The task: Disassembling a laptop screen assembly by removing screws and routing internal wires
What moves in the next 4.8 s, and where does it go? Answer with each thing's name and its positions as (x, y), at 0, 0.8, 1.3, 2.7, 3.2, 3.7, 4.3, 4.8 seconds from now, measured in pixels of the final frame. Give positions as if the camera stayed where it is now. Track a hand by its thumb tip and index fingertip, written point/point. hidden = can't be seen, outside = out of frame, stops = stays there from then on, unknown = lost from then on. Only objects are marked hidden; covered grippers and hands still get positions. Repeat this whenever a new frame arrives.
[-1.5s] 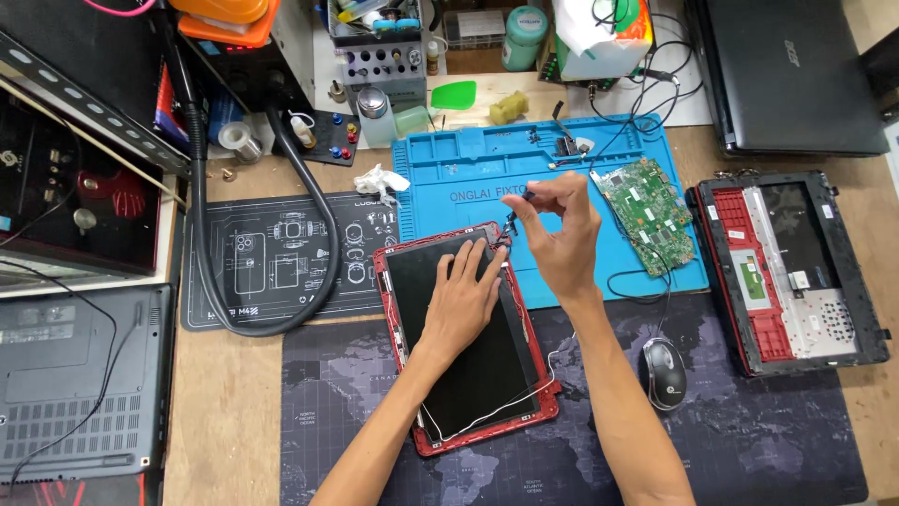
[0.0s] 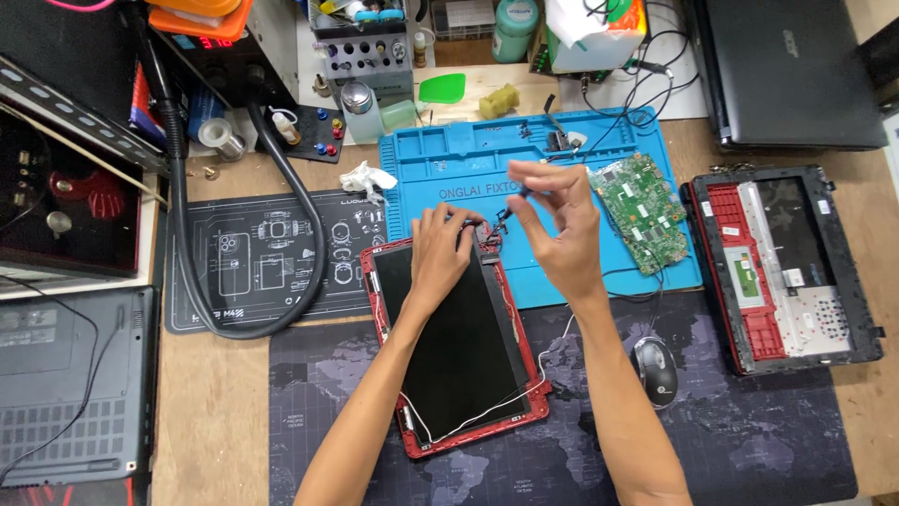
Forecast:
black precision screwdriver: (517, 200) (515, 203) (511, 207) (555, 217) stops
left hand: (471, 231)/(480, 225) (472, 232)/(479, 227) (474, 233)/(478, 230) (480, 233)/(474, 232) (477, 122)/(484, 120) (464, 131)/(475, 123) (468, 144)/(483, 143) (455, 154)/(480, 145)
right hand: (509, 198)/(528, 187) (523, 189)/(538, 181) (518, 195)/(532, 183) (555, 178)/(563, 160) (549, 183)/(555, 167) stops

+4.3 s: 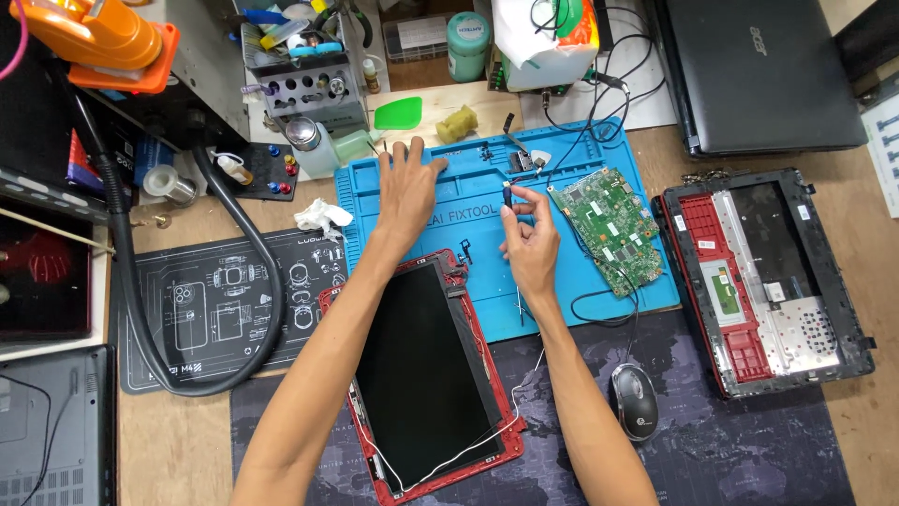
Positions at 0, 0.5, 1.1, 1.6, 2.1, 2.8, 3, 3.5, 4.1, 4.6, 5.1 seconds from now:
black precision screwdriver: (513, 245) (512, 245) (511, 248) (501, 242) (456, 244) (442, 238) (443, 240) (430, 245) (434, 245) stops
left hand: (426, 170)/(443, 168) (414, 182)/(439, 170) (417, 241)/(433, 213) (417, 287)/(425, 263) stops
right hand: (507, 209)/(513, 192) (508, 211)/(512, 194) (510, 216)/(509, 194) (519, 224)/(552, 191) (470, 234)/(489, 216) (436, 227)/(462, 212) (443, 220)/(473, 214) (426, 222)/(447, 212) (434, 223)/(455, 209) (431, 233)/(448, 215) (440, 232)/(453, 210)

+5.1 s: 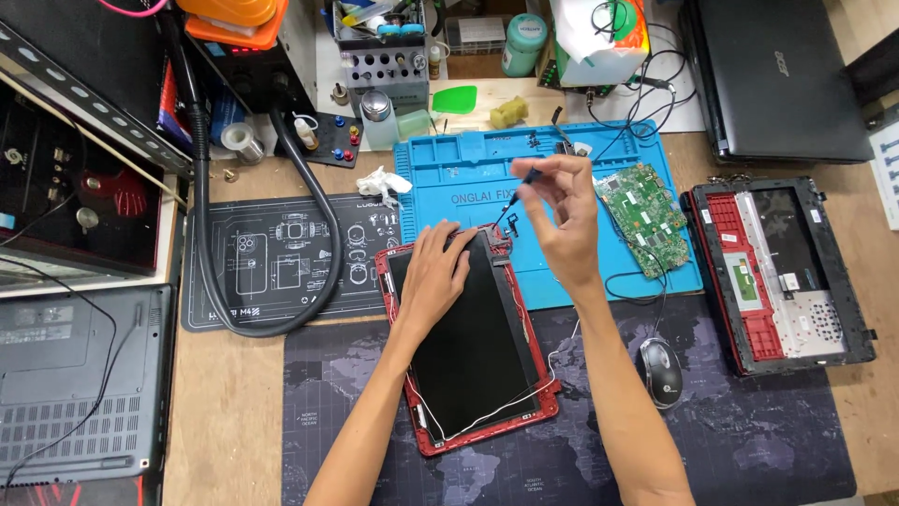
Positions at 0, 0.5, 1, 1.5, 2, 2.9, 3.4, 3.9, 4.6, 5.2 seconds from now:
black precision screwdriver: (515, 197) (536, 195) (575, 203) (566, 232) (562, 238) (560, 236) (561, 239) (529, 205) (365, 85) (340, 93)
left hand: (467, 253)/(475, 233) (468, 253)/(475, 232) (499, 234)/(497, 236) (493, 179)/(486, 182) (520, 130)/(522, 134) (499, 153)/(512, 144) (489, 169)/(511, 162) (381, 231)/(401, 218) (365, 227)/(384, 213) (369, 227)/(388, 210)
right hand: (518, 187)/(535, 167) (556, 179)/(578, 161) (616, 185)/(646, 180) (578, 194)/(586, 181) (578, 195)/(588, 181) (580, 195)/(588, 182) (577, 197)/(585, 180) (537, 188)/(548, 167) (354, 96)/(358, 93) (508, 182)/(506, 170)

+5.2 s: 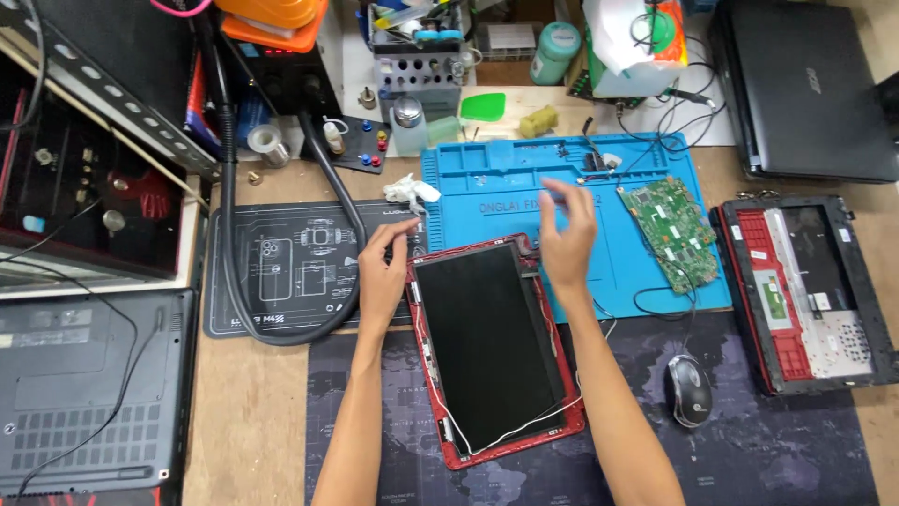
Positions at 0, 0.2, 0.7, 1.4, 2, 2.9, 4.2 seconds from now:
small black metal hinge: (543, 234) (543, 234) (548, 231) (503, 246) (500, 251) (493, 255) (510, 257)
left hand: (401, 236)/(422, 220) (406, 238)/(427, 223) (454, 243)/(454, 225) (492, 253)/(486, 263) (498, 266)/(507, 266) (492, 277)/(500, 236) (507, 268)/(512, 270)
right hand: (545, 195)/(543, 182) (548, 229)/(555, 223) (562, 226)/(567, 216) (504, 250)/(514, 246) (507, 274)/(504, 262) (505, 276)/(501, 275) (504, 268)/(508, 234)

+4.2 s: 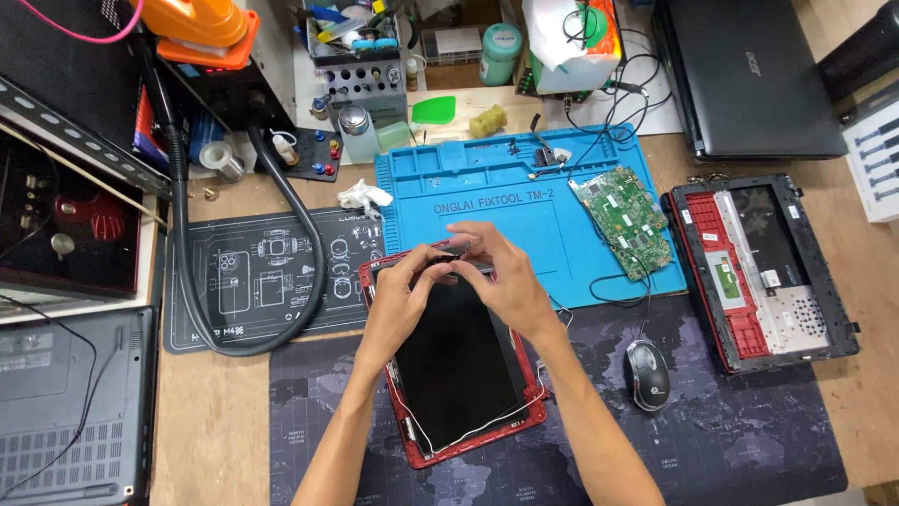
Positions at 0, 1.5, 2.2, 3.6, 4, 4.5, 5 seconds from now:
black precision screwdriver: (320, 105) (320, 105) (320, 105) (482, 148) (513, 270) (498, 235) (449, 195)
red-framed laptop screen assembly: (454, 351) (454, 351) (454, 351) (454, 351) (455, 349) (462, 321) (454, 292)
small black metal hinge: (452, 253) (563, 152) (584, 129) (581, 147) stops
left hand: (449, 263)/(456, 265) (402, 257)/(398, 248) (392, 254)/(394, 248) (338, 255)/(364, 245) (375, 347)/(373, 322) (396, 366)/(395, 338) (418, 363)/(421, 337)
right hand: (447, 264)/(447, 231) (547, 162)/(558, 148) (550, 144)/(552, 141) (455, 161)/(459, 126) (508, 279)/(506, 271) (495, 239)/(490, 234) (450, 196)/(445, 196)

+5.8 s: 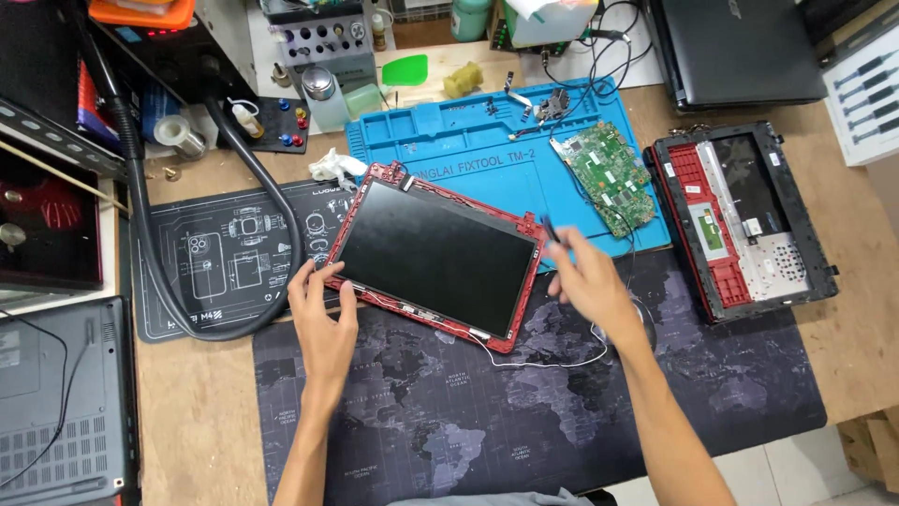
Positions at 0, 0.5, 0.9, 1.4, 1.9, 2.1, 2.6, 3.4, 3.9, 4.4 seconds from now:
black precision screwdriver: (556, 245) (580, 278) (597, 269) (582, 162) (586, 219) (587, 241) (568, 247) (569, 247) (568, 244) (557, 250)
red-framed laptop screen assembly: (435, 259) (438, 257) (431, 271) (422, 238) stops
thin white antenna wire: (587, 363) (580, 367) (585, 361) (559, 255) (585, 212) stops
left hand: (347, 288)/(343, 268) (353, 243)/(333, 219) (336, 251)/(341, 252) (319, 247)/(325, 250) (346, 248)/(332, 224) (371, 262)/(349, 226) (498, 269)/(506, 255) (527, 272)/(524, 266) stops
right hand: (554, 250)/(543, 241) (560, 295)/(567, 276) (579, 279)/(579, 265) (557, 155)/(565, 153) (589, 211)/(596, 187) (581, 244)/(634, 218) (573, 244)/(611, 225) (580, 243)/(601, 238) (570, 243)/(607, 232) (577, 252)/(597, 247)

